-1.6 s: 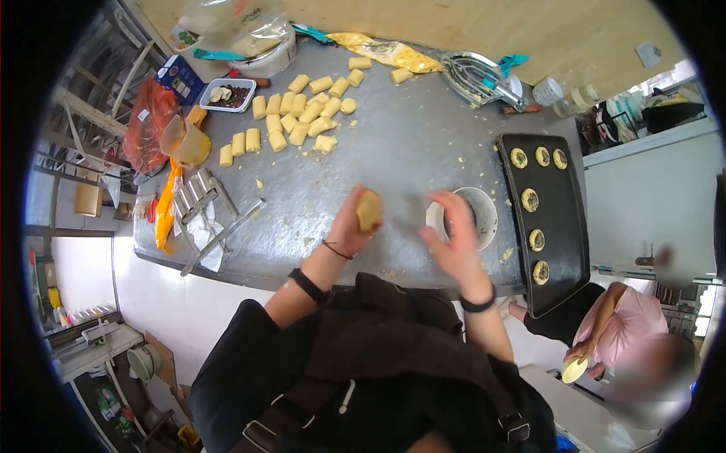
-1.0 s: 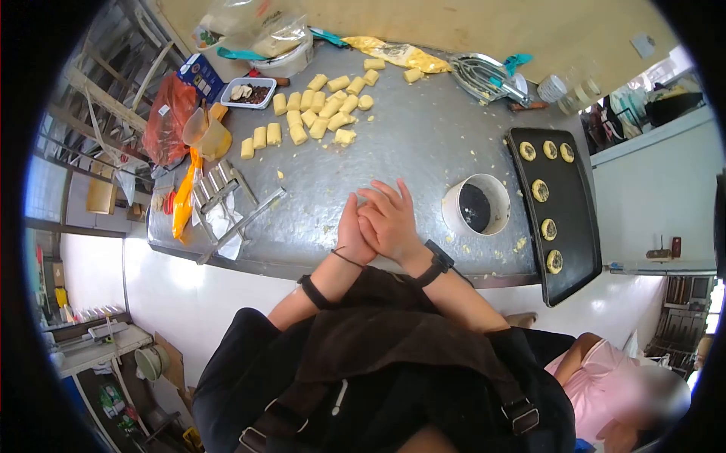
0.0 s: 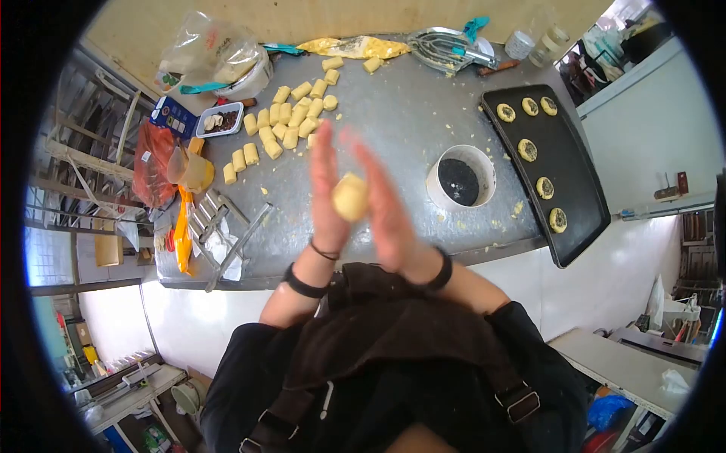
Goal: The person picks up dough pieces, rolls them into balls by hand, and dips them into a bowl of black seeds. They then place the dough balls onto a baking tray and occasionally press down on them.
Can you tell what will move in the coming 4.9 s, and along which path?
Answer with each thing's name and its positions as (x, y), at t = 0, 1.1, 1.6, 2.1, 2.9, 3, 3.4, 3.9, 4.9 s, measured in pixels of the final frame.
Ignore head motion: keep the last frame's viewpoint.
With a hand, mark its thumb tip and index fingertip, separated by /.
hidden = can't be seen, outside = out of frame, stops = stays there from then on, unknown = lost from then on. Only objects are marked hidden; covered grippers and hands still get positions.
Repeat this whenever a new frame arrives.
yellow dough piece: (351, 198) (477, 189) (511, 181) (507, 183) (478, 178) (507, 185) (572, 212) (577, 239) (565, 246)
left hand: (314, 180)/(315, 133) (465, 183)/(444, 128) (510, 180)/(497, 140) (499, 180)/(500, 169) (484, 185)/(487, 168) (519, 190)/(515, 168) (547, 203)/(533, 185) (542, 211)/(538, 195) (502, 200)/(498, 183)
right hand: (381, 212)/(357, 146) (526, 193)/(498, 135) (537, 171)/(522, 127) (525, 181)/(532, 141) (557, 209)/(570, 176) (548, 210)/(557, 175) (573, 219)/(574, 204) (571, 231)/(586, 219) (565, 247)/(589, 230)

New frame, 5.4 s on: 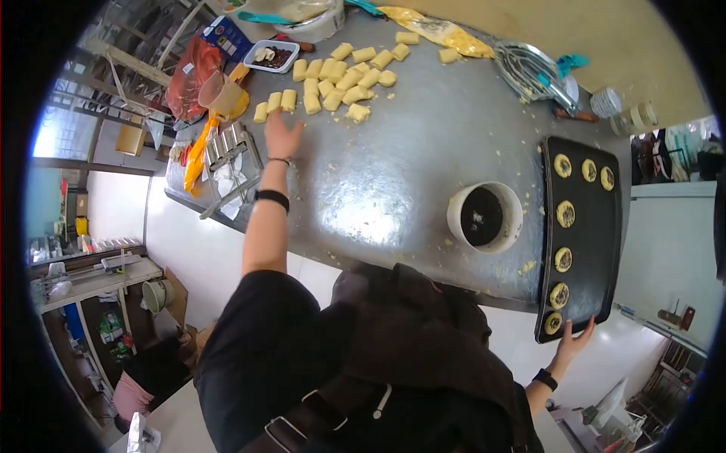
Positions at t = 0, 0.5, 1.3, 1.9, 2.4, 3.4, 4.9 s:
yellow dough piece: (261, 112) (262, 107) (288, 121) (382, 178) (505, 263) (548, 316) hidden
left hand: (300, 123)/(283, 107) (268, 123)/(267, 102) (302, 120)/(303, 113) (406, 189)/(441, 194) (488, 226)/(520, 235) (529, 258)/(548, 174) (459, 198)/(480, 203)
right hand: (570, 322)/(593, 316) (546, 327)/(573, 320) (526, 264)/(559, 246) (420, 216)/(429, 183) (537, 234)/(532, 196) (561, 334)/(561, 245) (465, 230)/(470, 211)

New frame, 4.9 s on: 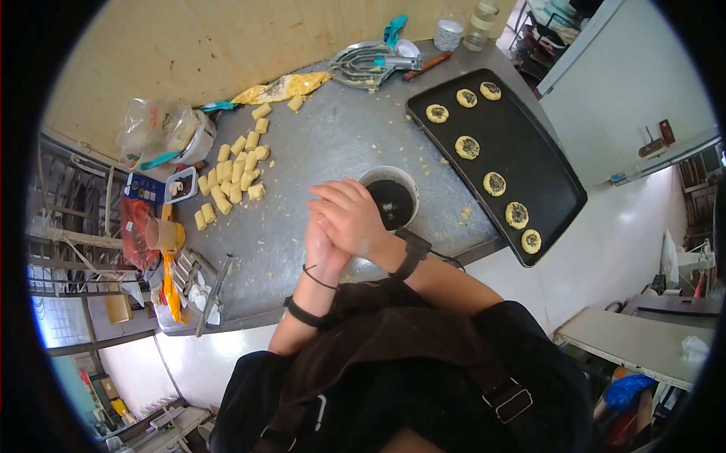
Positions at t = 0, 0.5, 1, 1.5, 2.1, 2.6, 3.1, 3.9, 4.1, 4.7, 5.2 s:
yellow dough piece: hidden (363, 212) (311, 235) (323, 235) (319, 233) (349, 230) (372, 227) (395, 192) (408, 204) (418, 182) (496, 121)
left hand: (321, 203)/(339, 194) (366, 208)/(364, 192) (267, 192)/(291, 159) (298, 207)/(317, 170) (280, 233)/(297, 190) (288, 220)/(304, 185) (355, 213)/(375, 202) (397, 195)/(394, 179) (407, 207)/(409, 194) (409, 177)/(407, 170) (388, 182)/(389, 177)
right hand: (321, 220)/(314, 205) (373, 184)/(342, 186) (320, 277)/(304, 218) (330, 265)/(300, 209) (328, 230)/(307, 193) (323, 278)/(295, 241) (369, 236)/(359, 198) (446, 171)/(447, 144) (446, 166)/(445, 141) (429, 188)/(420, 161) (492, 126)/(497, 116)

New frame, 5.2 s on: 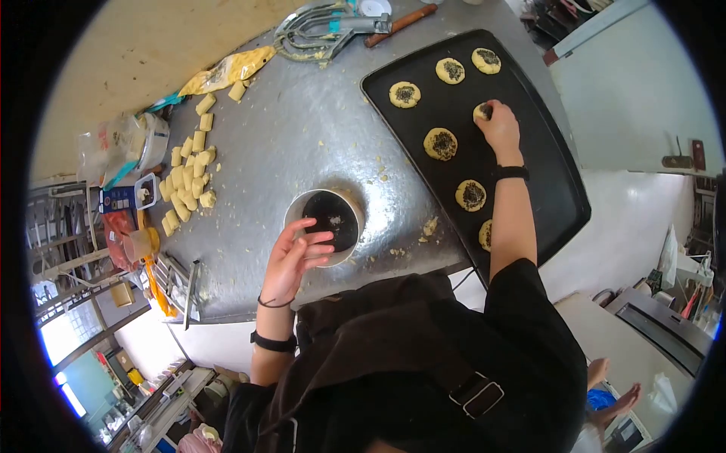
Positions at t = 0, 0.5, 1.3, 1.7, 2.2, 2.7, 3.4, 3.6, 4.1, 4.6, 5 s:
yellow dough piece: (198, 186) (198, 186) (198, 186) (203, 181) (210, 181) (223, 210) (257, 273) (263, 269) (280, 260) (265, 271) (252, 279)
left hand: (303, 237)/(312, 220) (294, 222)/(304, 212) (223, 232)/(230, 220) (200, 188)/(185, 178) (209, 192)/(195, 182) (211, 179)/(205, 175) (218, 275)/(239, 256) (221, 275)/(237, 257) (221, 282)/(237, 255) (212, 296)/(222, 263) (225, 275)/(246, 251)
right hand: (479, 117)/(488, 103) (456, 95)/(479, 77) (482, 105)/(500, 98) (482, 128)/(496, 105) (445, 168)/(470, 135) (390, 205)/(419, 157) (230, 301)/(215, 277) (219, 296)/(203, 276) (242, 262)/(249, 225) (214, 316)/(187, 296) (228, 345)/(202, 310)

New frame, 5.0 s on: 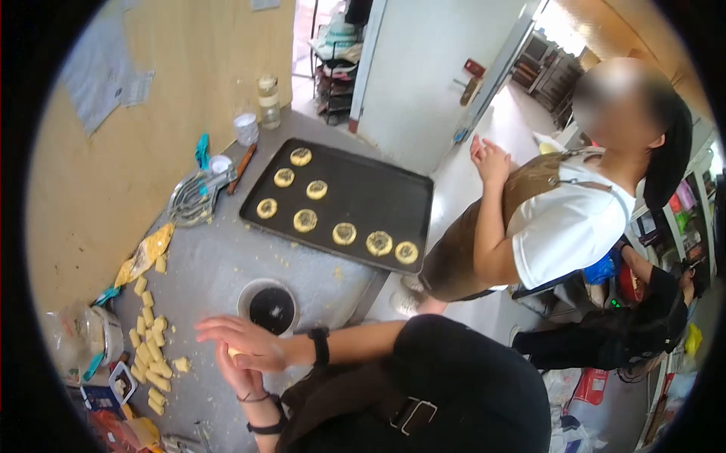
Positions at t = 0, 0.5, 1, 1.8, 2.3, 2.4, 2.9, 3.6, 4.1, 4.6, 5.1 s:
yellow dough piece: (236, 353) (238, 359) (258, 334) (254, 332) (234, 361) (242, 348) (243, 331) (283, 307) (296, 238) (345, 193) (346, 203)
left hand: (213, 346)/(221, 326) (244, 354)/(216, 316) (245, 346)/(226, 317) (243, 374)/(207, 321) (195, 373)/(166, 326) (223, 380)/(196, 334) (227, 332)/(239, 315) (287, 308)/(279, 299) (257, 293)/(268, 288) (243, 324)/(252, 320) (243, 325)/(250, 320)
right hand: (229, 353)/(201, 333) (234, 366)/(192, 322) (257, 305)/(215, 262) (257, 311)/(225, 264) (265, 372)/(219, 340) (255, 351)/(208, 314) (239, 331)/(212, 300) (293, 271)/(282, 243) (298, 252)/(287, 230) (340, 194)/(345, 176) (330, 188)/(337, 173)

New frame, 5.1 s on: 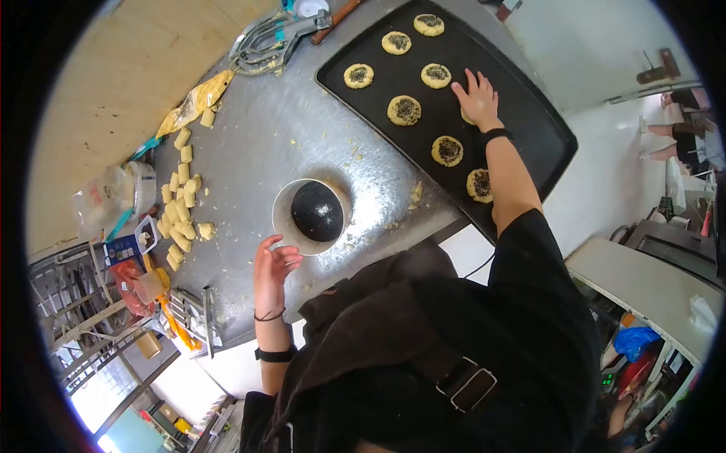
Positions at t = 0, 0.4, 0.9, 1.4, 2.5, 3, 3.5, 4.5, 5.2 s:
ragged yellow dough lump: (206, 231) (206, 231) (206, 231) (206, 231) (212, 225) (227, 292) (240, 314) (226, 356) (228, 353)
yellow dough piece: (208, 117) (208, 117) (208, 117) (208, 110) hidden (224, 296) (236, 320) (222, 365) (223, 362)
left hand: (265, 248)/(280, 236) (244, 264)/(257, 252) (196, 231)/(199, 226) (214, 107)/(197, 113) (210, 229)/(204, 225) (196, 282)/(219, 262) (207, 308)/(225, 292) (183, 392)/(156, 333) (194, 389)/(177, 333)
right hand: (455, 84)/(472, 69) (475, 111)/(497, 93) (498, 97)/(514, 82) (439, 149)/(463, 110) (386, 206)/(401, 150) (214, 322)/(197, 298) (224, 333)/(209, 314) (226, 367)/(193, 317) (226, 379)/(184, 319)

